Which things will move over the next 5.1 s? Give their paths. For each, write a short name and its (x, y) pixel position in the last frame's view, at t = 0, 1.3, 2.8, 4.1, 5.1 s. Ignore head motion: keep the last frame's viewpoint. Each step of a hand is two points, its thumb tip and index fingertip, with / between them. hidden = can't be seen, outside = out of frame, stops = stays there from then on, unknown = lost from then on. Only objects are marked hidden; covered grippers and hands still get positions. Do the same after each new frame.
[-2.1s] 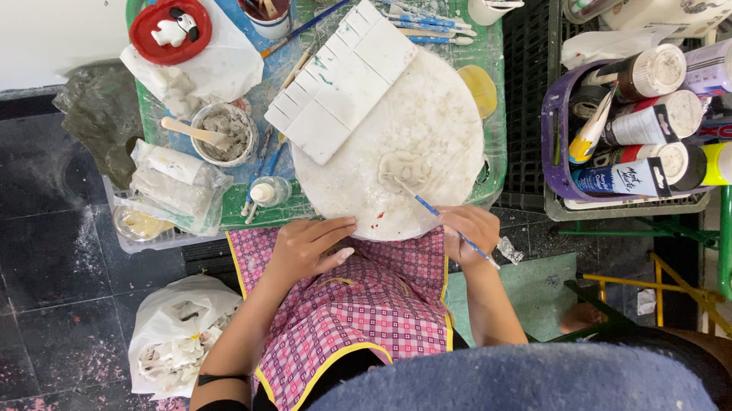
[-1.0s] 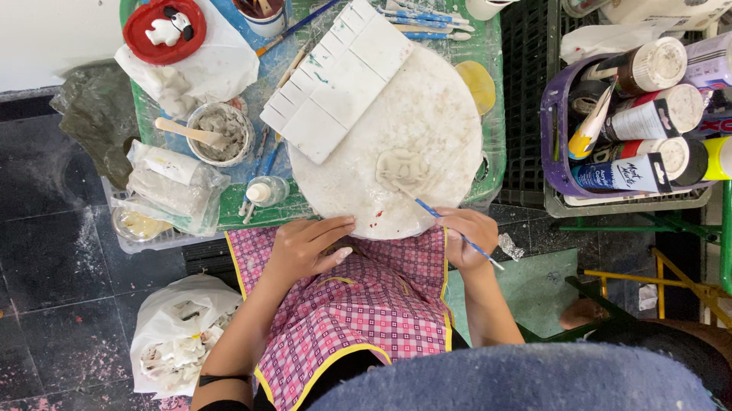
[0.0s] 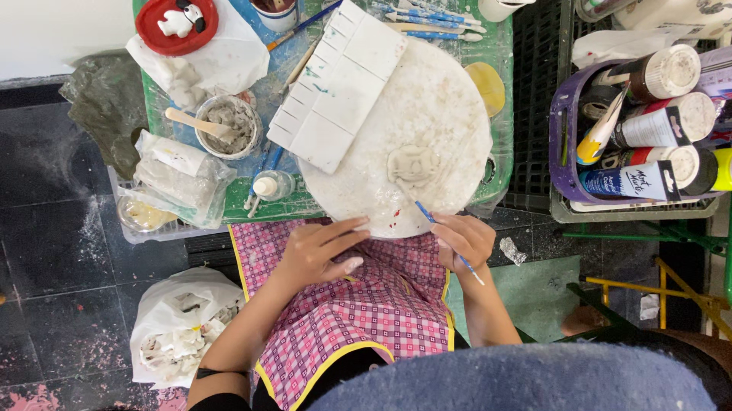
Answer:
blue-handled thin paintbrush: (441, 229) (451, 231) (470, 205) (460, 211) (464, 204)
left hand: (359, 258)/(363, 234) (374, 207)/(376, 190) (394, 207)/(395, 177) stops
right hand: (439, 230)/(436, 224) (446, 229)/(443, 225) (486, 203)/(472, 199) (467, 208)/(459, 202) (464, 195)/(455, 194)

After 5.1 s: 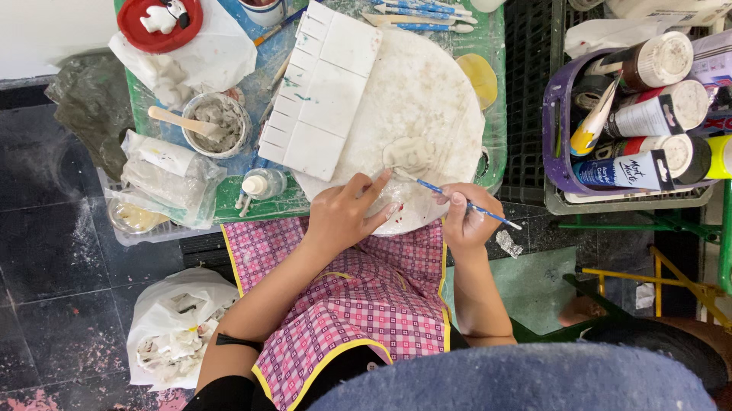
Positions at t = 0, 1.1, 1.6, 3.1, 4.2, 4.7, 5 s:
blue-handled thin paintbrush: (457, 199) (472, 200) (458, 203) (458, 225) (466, 175) (481, 178) (463, 190)
left hand: (390, 206)/(387, 172) (385, 205)/(383, 175) (378, 217)/(380, 191) (280, 193)/(240, 172) (350, 221)/(345, 207) stops
right hand: (458, 190)/(448, 189) (479, 198)/(470, 193) (454, 198)/(452, 196) (453, 218)/(453, 212) (456, 168)/(452, 171) (470, 168)/(464, 171) (454, 180)/(449, 183)

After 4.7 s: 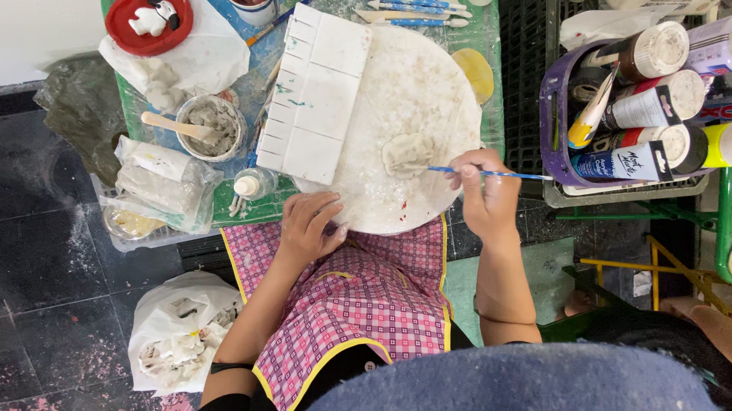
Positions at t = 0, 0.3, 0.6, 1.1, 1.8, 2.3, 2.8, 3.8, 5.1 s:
blue-handled thin paintbrush: (476, 172) (459, 185) (471, 187) (456, 205) (459, 214) (474, 208) (454, 202) (470, 183) (460, 200)
left hand: (344, 221)/(338, 204) (346, 221)/(338, 205) (346, 221)/(339, 205) (346, 221)/(339, 207) (346, 222)/(339, 207) (306, 215)/(275, 227) (275, 188)/(241, 162) stops
right hand: (465, 163)/(459, 166) (449, 176)/(444, 178) (462, 178)/(457, 179) (454, 199)/(449, 196) (454, 206)/(448, 203) (475, 203)/(470, 196) (445, 193)/(439, 193) (463, 179)/(463, 177) (448, 194)/(442, 192)

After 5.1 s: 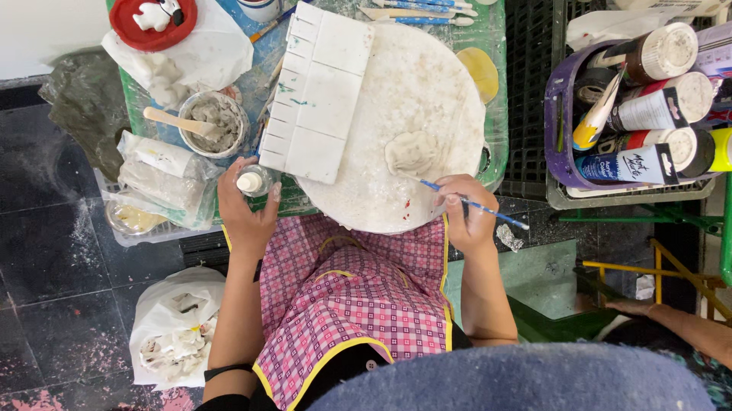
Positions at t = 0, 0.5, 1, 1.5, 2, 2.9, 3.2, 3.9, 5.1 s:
blue-handled thin paintbrush: (462, 199) (462, 206) (476, 196) (498, 188) (491, 183) (476, 188) (479, 183) (480, 192) (475, 174)
small clear spray bottle: (253, 182) (253, 181) (223, 185) outside outside outside stops
white rectangular paint palette: (317, 92) (317, 92) (317, 92) (308, 148) (311, 161) (308, 149) (308, 144) (309, 137) (311, 133)
left hand: (277, 186)/(241, 159) (276, 186)/(243, 160) (251, 184)/(202, 158) (318, 21)/outside (350, 6)/outside (386, 241)/(380, 211) (380, 241)/(373, 212) (375, 240)/(369, 211) (373, 241)/(367, 213)
right hand: (450, 192)/(444, 190) (453, 198)/(447, 196) (466, 190)/(460, 186) (506, 187)/(496, 179) (501, 181)/(487, 178) (469, 178)/(457, 177) (476, 172)/(458, 174) (476, 180)/(461, 180) (464, 163)/(454, 165)

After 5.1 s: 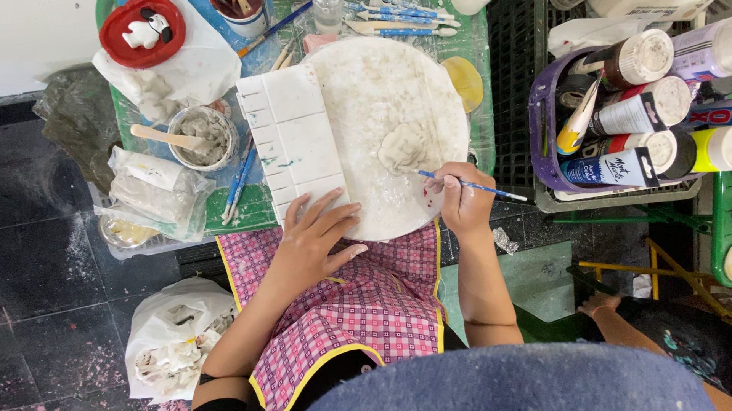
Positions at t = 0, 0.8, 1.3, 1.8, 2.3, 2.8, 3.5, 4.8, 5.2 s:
blue-handled thin paintbrush: (460, 182) (462, 183) (458, 188) (470, 178) (476, 185) (458, 191) (463, 198) (469, 195) (464, 197)
right hand: (449, 171)/(440, 172) (448, 170)/(440, 174) (445, 175)/(436, 179) (460, 169)/(448, 168) (472, 176)/(456, 175) (453, 178)/(438, 181) (457, 188)/(445, 187) (466, 183)/(453, 184) (457, 186)/(444, 188)

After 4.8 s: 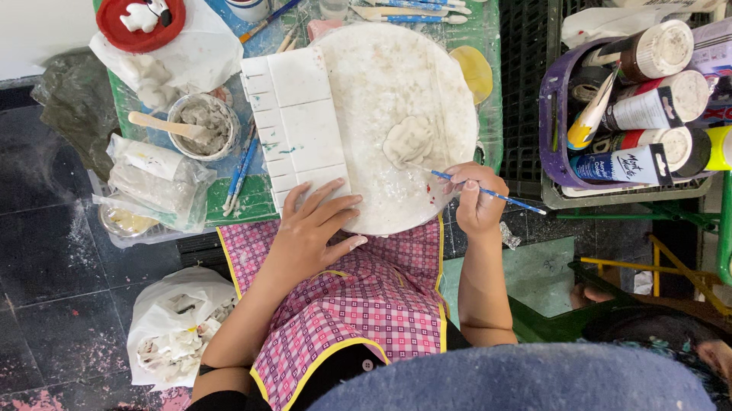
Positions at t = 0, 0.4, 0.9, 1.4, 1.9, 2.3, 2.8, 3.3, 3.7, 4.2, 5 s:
blue-handled thin paintbrush: (475, 188) (469, 191) (468, 191) (430, 165) (195, 119) (251, 109) (478, 192) (471, 193) (468, 187) (471, 187) (473, 194)
round white turntable: (380, 129) (380, 129) (380, 129) (372, 135) (353, 136) (353, 136) (368, 133) (380, 129) stops
left hand: (360, 242)/(353, 217) (360, 242)/(353, 218) (359, 243)/(352, 218) (328, 242)/(321, 226) (216, 222)/(200, 209) (264, 225)/(256, 210) (375, 220)/(369, 197) stops
right hand: (471, 177)/(457, 177) (462, 179)/(449, 182) (464, 180)/(449, 182) (416, 162)/(416, 157) (195, 118)/(199, 107) (242, 118)/(238, 107) (463, 186)/(473, 181) (453, 190)/(457, 186) (453, 187)/(457, 183) (456, 185)/(460, 183) (455, 186)/(464, 183)

